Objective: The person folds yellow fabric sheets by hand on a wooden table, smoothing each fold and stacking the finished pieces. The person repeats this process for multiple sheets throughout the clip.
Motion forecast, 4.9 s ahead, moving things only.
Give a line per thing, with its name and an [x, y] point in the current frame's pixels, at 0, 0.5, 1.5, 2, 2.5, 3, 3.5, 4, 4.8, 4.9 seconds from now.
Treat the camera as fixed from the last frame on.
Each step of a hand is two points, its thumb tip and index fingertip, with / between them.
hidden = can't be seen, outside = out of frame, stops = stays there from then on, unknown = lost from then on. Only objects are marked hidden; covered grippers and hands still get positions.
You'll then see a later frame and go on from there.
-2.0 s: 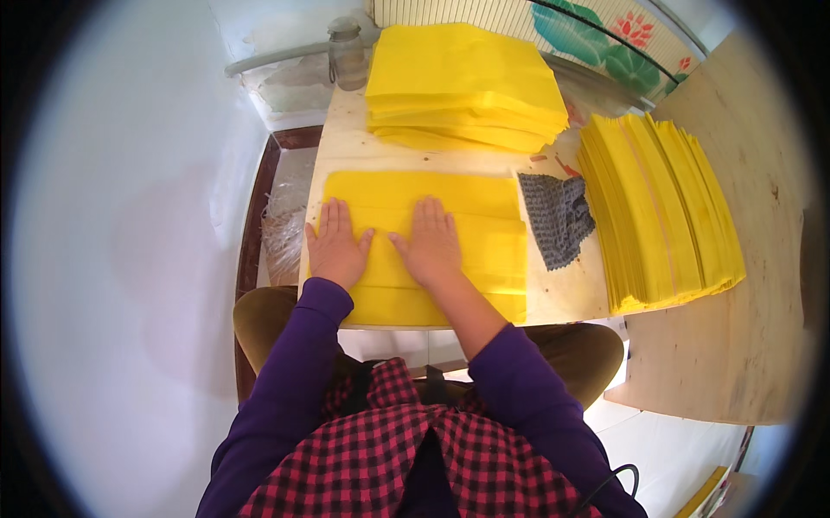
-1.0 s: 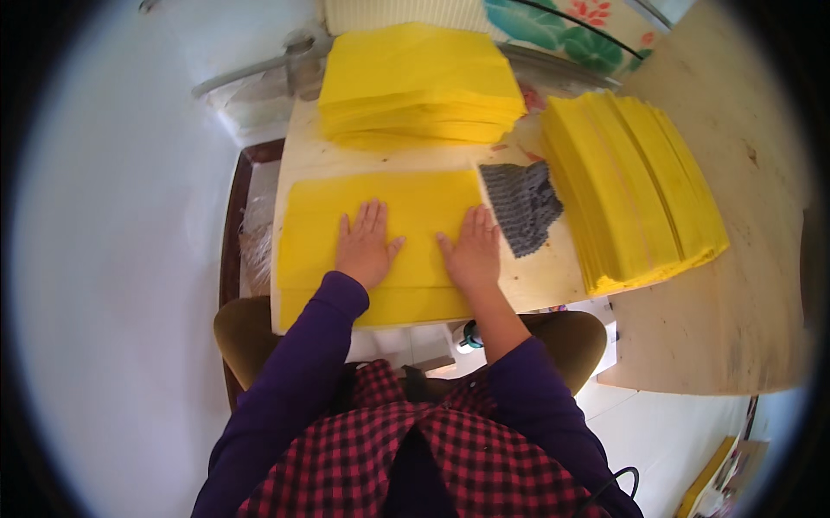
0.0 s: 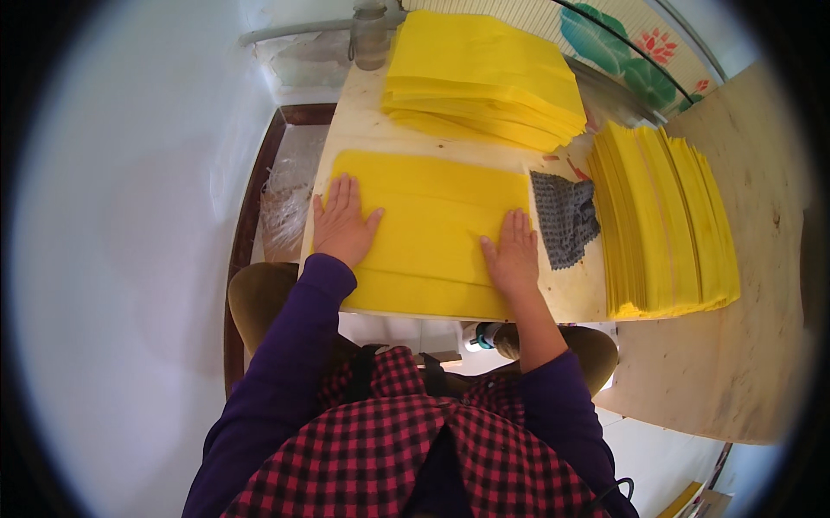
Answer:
folded yellow fabric bundle: [428, 238] [424, 234] [448, 142] [520, 172] [546, 204] [599, 219] [609, 227] [607, 233] [622, 250] [631, 253]
right hand: [482, 239]/[512, 212] [436, 208]/[439, 194] [518, 169]/[506, 146] [529, 221]/[525, 209] [579, 268]/[578, 249] [615, 340]/[613, 330] [627, 349]/[634, 332] [627, 359]/[636, 333] [663, 362]/[660, 342] [666, 364]/[664, 346]

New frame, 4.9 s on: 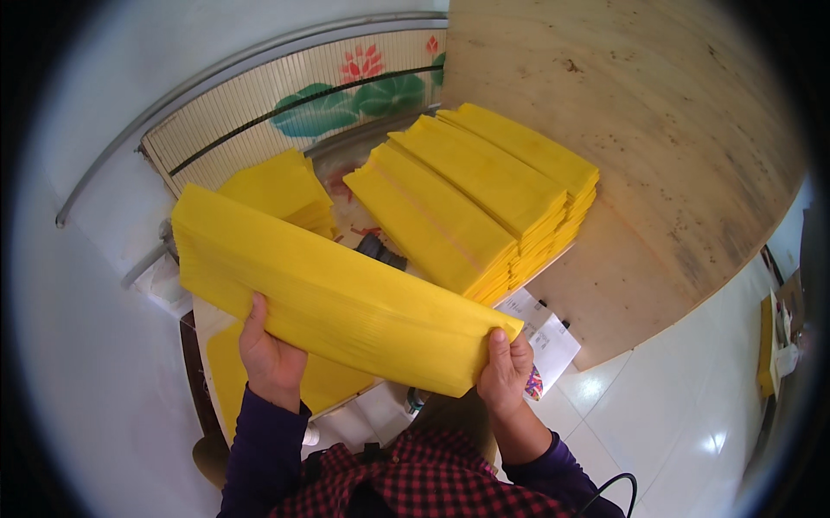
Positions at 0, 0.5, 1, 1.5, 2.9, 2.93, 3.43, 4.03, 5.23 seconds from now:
folded yellow fabric bundle: [337, 297] [390, 269] [470, 186] [527, 129] [526, 155] [525, 155] [526, 152] [524, 148] [514, 144]
left hand: [251, 292]/[264, 267] [269, 253]/[281, 229] [358, 141]/[370, 130] [448, 72]/[453, 69] [446, 104]/[435, 104] [446, 104]/[432, 102] [397, 106]/[381, 91] [225, 270]/[214, 246] [239, 315]/[233, 297]
right hand: [500, 334]/[484, 320] [546, 310]/[532, 298] [606, 247]/[594, 232] [613, 156]/[603, 155] [589, 165]/[595, 162] [589, 166]/[595, 162] [605, 179]/[609, 176] [574, 148]/[578, 143] [550, 142]/[552, 144]

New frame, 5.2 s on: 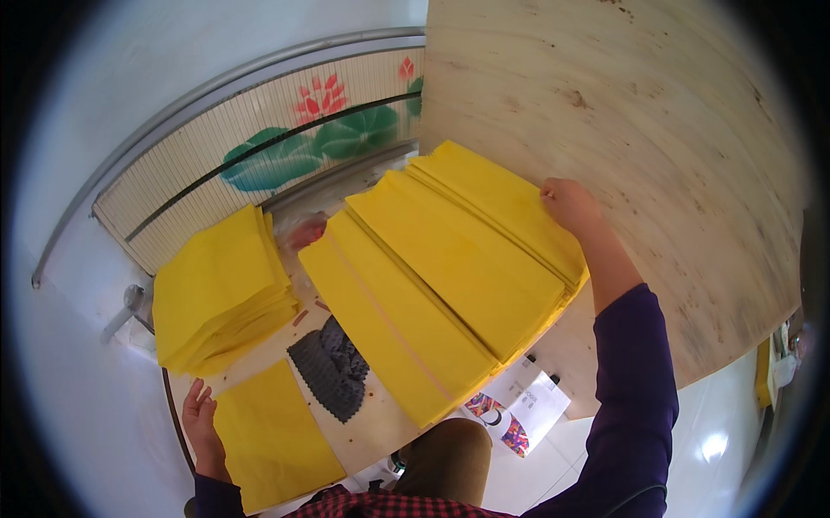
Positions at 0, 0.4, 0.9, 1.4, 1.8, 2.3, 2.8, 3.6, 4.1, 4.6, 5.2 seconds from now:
folded yellow fabric bundle: [503, 202] [497, 198] [495, 195] [494, 194] [494, 197] [495, 194] [501, 183] stops
yellow fabric sheets with pink stripe: [272, 438] [272, 438] [272, 438] [272, 438] [272, 438] [272, 438] [272, 438] [272, 438] [260, 433] [250, 434] [250, 428]
left hand: [208, 402]/[200, 382] [209, 413]/[202, 396] [210, 417]/[205, 402] [207, 428]/[202, 416] [212, 428]/[208, 416] [210, 436]/[206, 424] [205, 457]/[199, 443] [290, 500]/[271, 476] [290, 493]/[272, 472] [290, 491]/[269, 469] [270, 479]/[264, 461]
right hand: [547, 197]/[549, 198] [515, 197]/[515, 176] [510, 197]/[513, 175] [501, 203]/[505, 186] [497, 185]/[503, 179] [498, 190]/[504, 179] [511, 162]/[512, 151] [346, 462]/[334, 438] [333, 435]/[349, 424] [300, 421]/[305, 419] [302, 417]/[311, 424]

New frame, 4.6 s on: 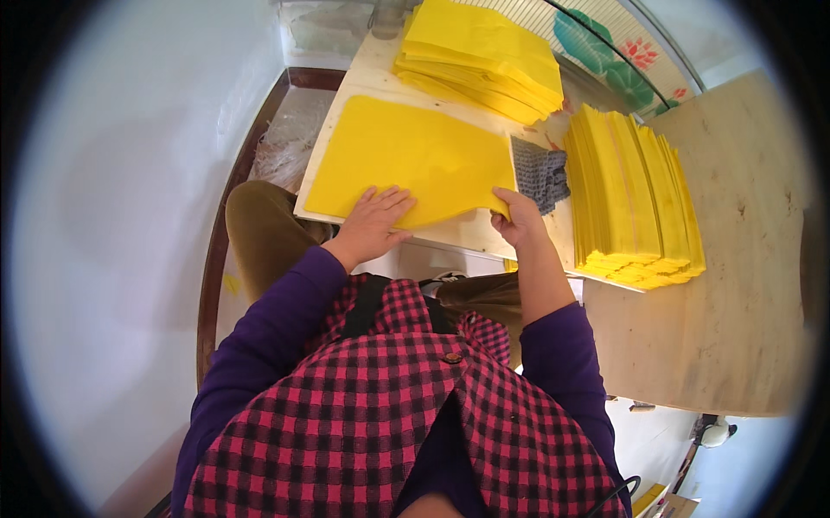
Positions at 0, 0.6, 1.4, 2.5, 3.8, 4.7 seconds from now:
left hand: [407, 235]/[412, 200] [394, 211]/[403, 192] [350, 151]/[351, 146] [340, 178]/[343, 170] [328, 192]/[331, 188] [328, 199]/[332, 191]
right hand: [496, 186]/[494, 188] [503, 184]/[502, 195] [488, 182]/[490, 174] [486, 215]/[487, 202] [485, 225]/[487, 211] [485, 229]/[487, 215]

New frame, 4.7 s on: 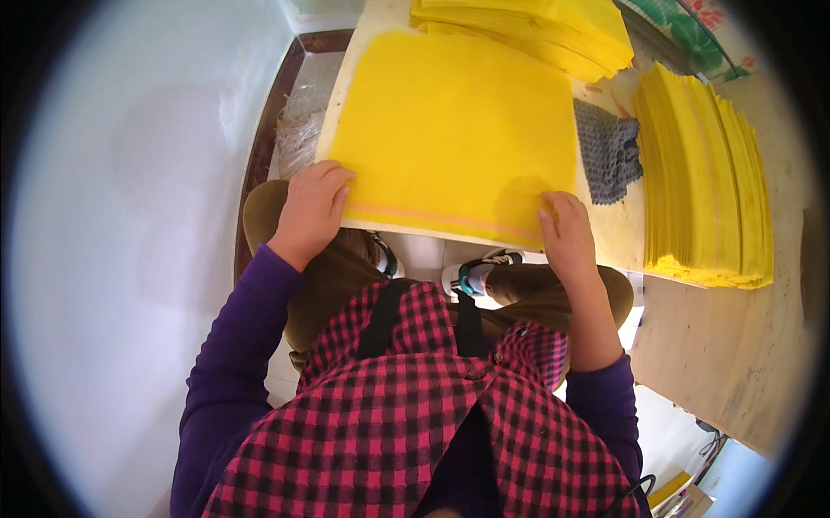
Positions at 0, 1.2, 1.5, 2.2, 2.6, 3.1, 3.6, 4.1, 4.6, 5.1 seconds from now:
left hand: [343, 195]/[348, 185] [350, 209]/[357, 182] [457, 228]/[473, 183] [480, 238]/[491, 186] [386, 165]/[377, 127] [345, 148]/[326, 120] [319, 160]/[312, 149] [336, 151]/[321, 154] [344, 147]/[341, 149] [343, 154]/[324, 145]
right hand: [544, 221]/[546, 202] [566, 231]/[571, 213] [580, 224]/[579, 213] [585, 190]/[583, 182] [591, 176]/[580, 164] [586, 175]/[581, 163] [597, 214]/[596, 199] [589, 246]/[588, 228] stops

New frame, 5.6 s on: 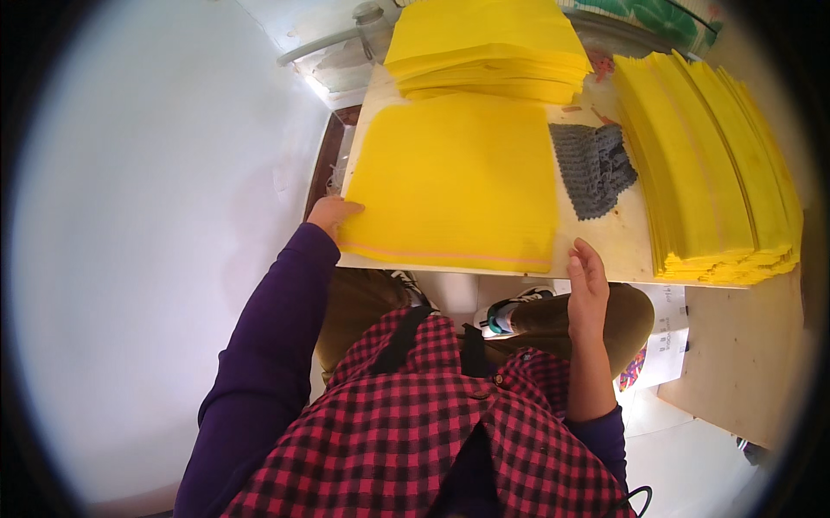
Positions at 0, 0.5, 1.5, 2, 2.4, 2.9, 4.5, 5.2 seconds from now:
yellow fabric sheets with pink stripe: [454, 179] [444, 186] [445, 187] [435, 184] [434, 176] [433, 169] [435, 171] [437, 175]
left hand: [361, 206]/[363, 204] [355, 217]/[358, 216] [353, 218]/[358, 219] [348, 218]/[353, 215] [346, 213]/[347, 212] [323, 207]/[343, 203] [344, 212]/[351, 209] [349, 212]/[354, 212]
right hand: [573, 260]/[576, 242] [559, 243]/[563, 227] [549, 195]/[555, 183] [470, 274]/[468, 227] [492, 254]/[483, 231] [501, 216]/[505, 216] [591, 184]/[595, 183] [498, 228]/[502, 208]

